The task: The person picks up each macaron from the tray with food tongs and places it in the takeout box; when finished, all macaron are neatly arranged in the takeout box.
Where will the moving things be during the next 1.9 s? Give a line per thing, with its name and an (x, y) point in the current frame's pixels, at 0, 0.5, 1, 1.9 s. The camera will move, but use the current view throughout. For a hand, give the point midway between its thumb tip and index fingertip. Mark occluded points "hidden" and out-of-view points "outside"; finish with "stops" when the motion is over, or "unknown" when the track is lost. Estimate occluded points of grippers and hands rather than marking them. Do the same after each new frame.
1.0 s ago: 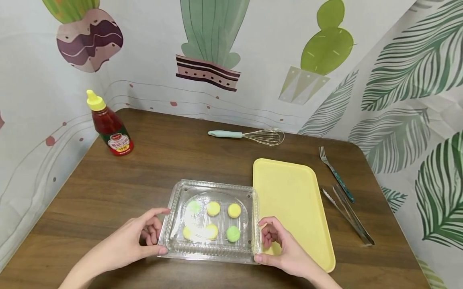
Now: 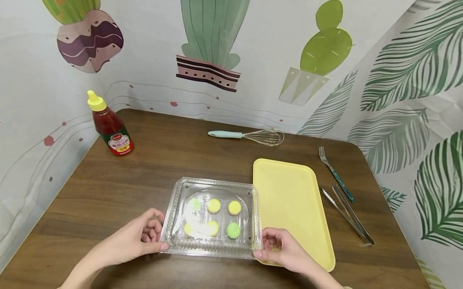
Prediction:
left hand: (166, 236) (165, 250) stops

